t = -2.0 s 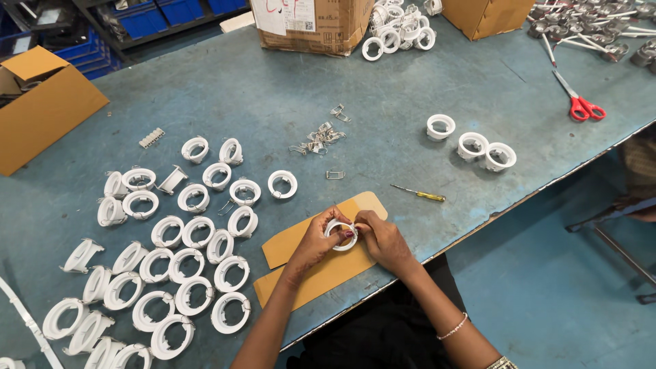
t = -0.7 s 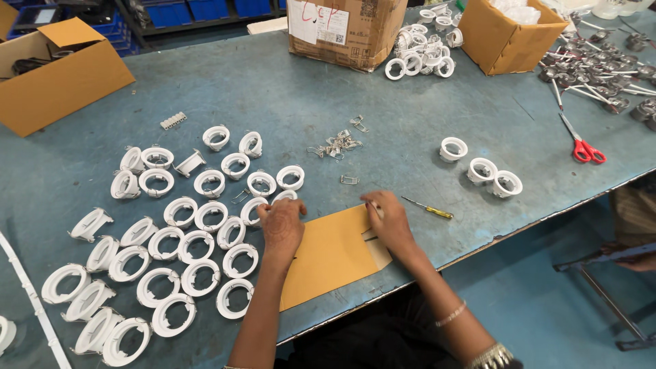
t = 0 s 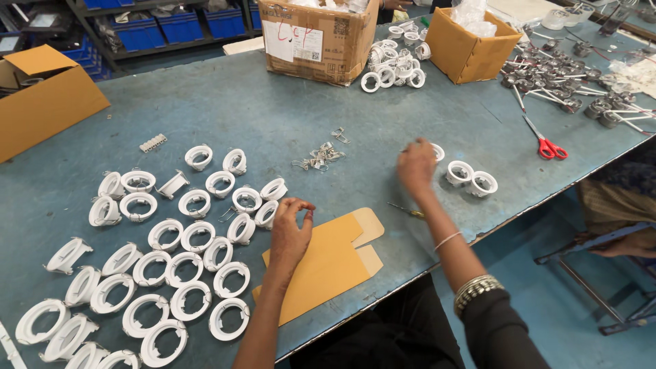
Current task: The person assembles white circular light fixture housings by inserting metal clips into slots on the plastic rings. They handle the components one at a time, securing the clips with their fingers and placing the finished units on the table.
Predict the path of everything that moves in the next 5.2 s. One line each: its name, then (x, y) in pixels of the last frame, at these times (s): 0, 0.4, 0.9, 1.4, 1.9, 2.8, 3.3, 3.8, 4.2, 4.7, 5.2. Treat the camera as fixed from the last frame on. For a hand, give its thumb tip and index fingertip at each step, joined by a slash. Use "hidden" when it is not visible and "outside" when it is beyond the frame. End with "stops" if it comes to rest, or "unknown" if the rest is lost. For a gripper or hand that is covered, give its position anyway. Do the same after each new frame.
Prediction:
white plastic ring housing: (435, 154) (389, 167) (326, 255) (343, 260) (343, 260) (346, 245) (366, 239) (346, 234) (332, 235) (348, 242) (341, 244)
metal spring clip: hidden hidden (363, 234) (359, 239) (356, 233) (362, 266) (380, 234) (372, 225) (350, 247) (364, 227) (355, 261)
left hand: (310, 213)/(310, 208) (323, 218)/(321, 206) (328, 249)/(334, 242) (359, 244)/(359, 234) (354, 235)/(354, 231) (350, 264)/(345, 237) (356, 239)/(367, 213) (331, 214)/(356, 216) (319, 216)/(332, 201) (336, 220)/(355, 221) (326, 218)/(348, 234)
right hand: (404, 155)/(405, 152) (398, 165)/(396, 165) (366, 239)/(356, 239) (363, 243)/(360, 239) (363, 238)/(360, 236) (369, 259)/(356, 260) (394, 230)/(380, 226) (381, 222)/(368, 217) (357, 246)/(345, 243) (367, 234)/(358, 225) (364, 253)/(351, 257)

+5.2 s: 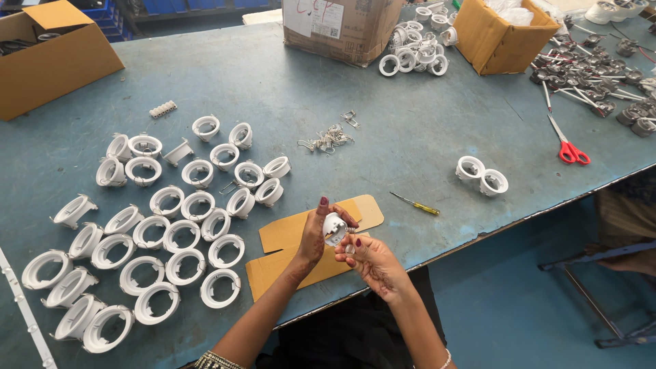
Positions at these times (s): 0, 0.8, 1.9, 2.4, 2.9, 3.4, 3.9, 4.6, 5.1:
white plastic ring housing: (334, 229) (338, 232) (340, 235) (341, 236) (342, 233) (346, 235) (343, 239) (340, 231) (333, 221)
metal spring clip: (348, 247) (351, 257) (349, 248) (350, 240) (348, 219) hidden hidden (353, 220) (340, 210)
left hand: (322, 201)/(344, 220) (357, 235)/(351, 238) (353, 229)/(344, 217) (350, 221)/(343, 213) (345, 208)/(344, 209) (349, 209)/(360, 214) (340, 214)/(354, 233) (346, 212)/(345, 216) (338, 205)/(340, 214)
right hand: (358, 239)/(344, 243) (356, 251)/(345, 253) (351, 241)/(345, 244) (354, 233)/(350, 236) (353, 218)/(353, 221) (355, 218)/(353, 219) (350, 223)/(342, 214) (358, 223)/(353, 230) (344, 212)/(344, 223)

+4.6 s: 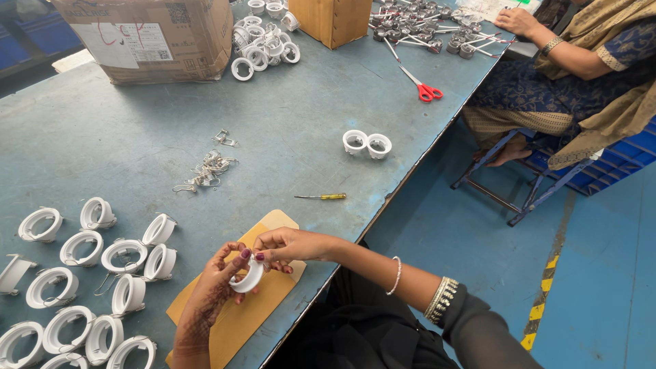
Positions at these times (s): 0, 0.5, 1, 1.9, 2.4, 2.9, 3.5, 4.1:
white plastic ring housing: (246, 274) (237, 266) (237, 265) (237, 259) (242, 261) stops
metal spring clip: (254, 256) (240, 250) (242, 250) (248, 246) (253, 245) (252, 249) stops
left hand: (244, 251)/(249, 252) (236, 245)/(245, 250) (238, 244)/(247, 250) (238, 251)/(241, 245) (245, 252)/(240, 249) (251, 254)/(243, 254) (243, 252)/(236, 245) (242, 255)/(232, 241)
right hand: (259, 258)/(260, 266) (245, 250)/(251, 260) (247, 252)/(246, 252) (252, 241)/(248, 238) (257, 238)/(255, 233) (256, 242)/(254, 238) (253, 246)/(243, 241) (256, 254)/(244, 248)

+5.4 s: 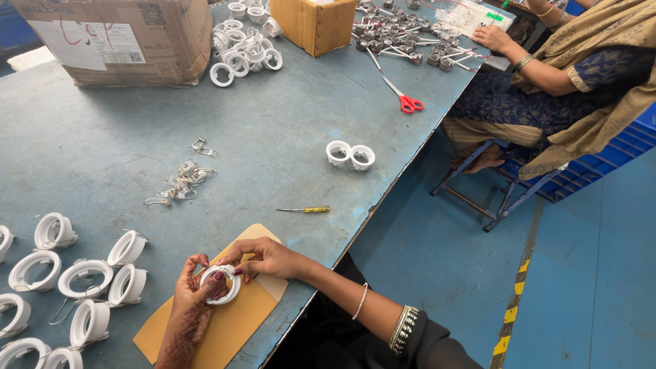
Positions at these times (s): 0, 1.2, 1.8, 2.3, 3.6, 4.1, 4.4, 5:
white plastic ring housing: (219, 284) (221, 290) (222, 288) (211, 286) (190, 296) (193, 296) (191, 297) (210, 296)
metal spring clip: hidden hidden hidden hidden hidden hidden (187, 217) (211, 266)
left hand: (219, 274)/(208, 262) (226, 287)/(214, 266) (227, 283)/(214, 268) (211, 278)/(200, 263) (170, 264)/(186, 270) (176, 265)/(187, 271) (174, 265)/(188, 267) (206, 267)/(207, 265)
right hand: (236, 272)/(221, 266) (235, 275)/(233, 272) (238, 268)/(232, 267) (229, 280)/(221, 271) (185, 203)/(178, 201) (181, 205)/(183, 202) (196, 208)/(198, 213) (216, 267)/(212, 265)

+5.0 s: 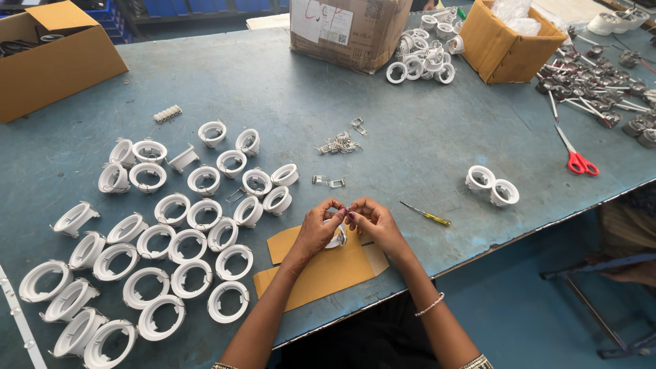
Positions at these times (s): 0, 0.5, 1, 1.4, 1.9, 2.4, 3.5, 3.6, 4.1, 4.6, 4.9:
left hand: (343, 212)/(341, 212) (348, 217)/(344, 216) (347, 217)/(342, 215) (344, 214)/(339, 216) (341, 210)/(337, 213) (329, 197)/(329, 197) (341, 208)/(337, 211) (342, 208)/(339, 212) (338, 208)/(339, 215) (332, 205)/(335, 211) (333, 203)/(336, 210)
right hand: (353, 215)/(349, 213) (352, 216)/(347, 221) (355, 214)/(351, 221) (356, 223)/(349, 214) (351, 216)/(349, 220) (344, 181)/(344, 171) (343, 212)/(342, 208) (342, 212)/(342, 207) (348, 213)/(349, 208) (343, 219)/(342, 206) (346, 214)/(343, 204)

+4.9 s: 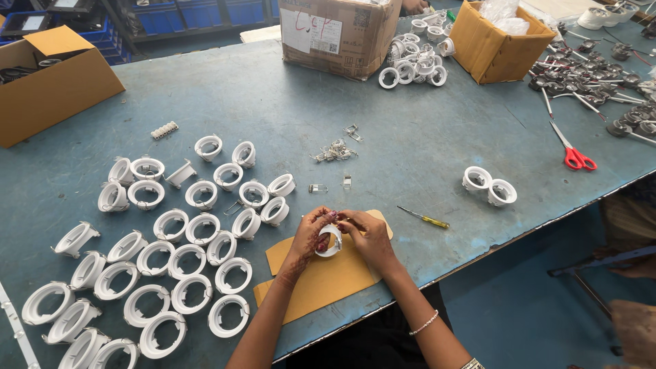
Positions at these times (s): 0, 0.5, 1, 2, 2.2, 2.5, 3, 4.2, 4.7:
white plastic ring housing: (328, 240) (329, 235) (327, 232) (316, 221) (327, 231) (337, 243) (337, 243) (344, 246) (332, 237)
metal spring clip: (336, 216) (342, 215) (340, 216) (341, 228) (343, 235) (347, 255) (346, 257) (353, 264) (341, 251)
left hand: (330, 212)/(334, 219) (341, 218)/(343, 211) (331, 212)/(334, 209) (299, 203)/(318, 206) (312, 206)/(335, 225) (331, 217)/(346, 239) (351, 238)/(364, 233) (359, 246)/(356, 248) (347, 230)/(342, 235)
right hand: (344, 224)/(340, 214) (348, 223)/(342, 213) (348, 221)/(342, 216) (349, 230)/(337, 236) (352, 238)/(343, 244) (356, 251)/(345, 259) (357, 255)/(347, 251) (356, 257)/(348, 261) (347, 241)/(338, 240)

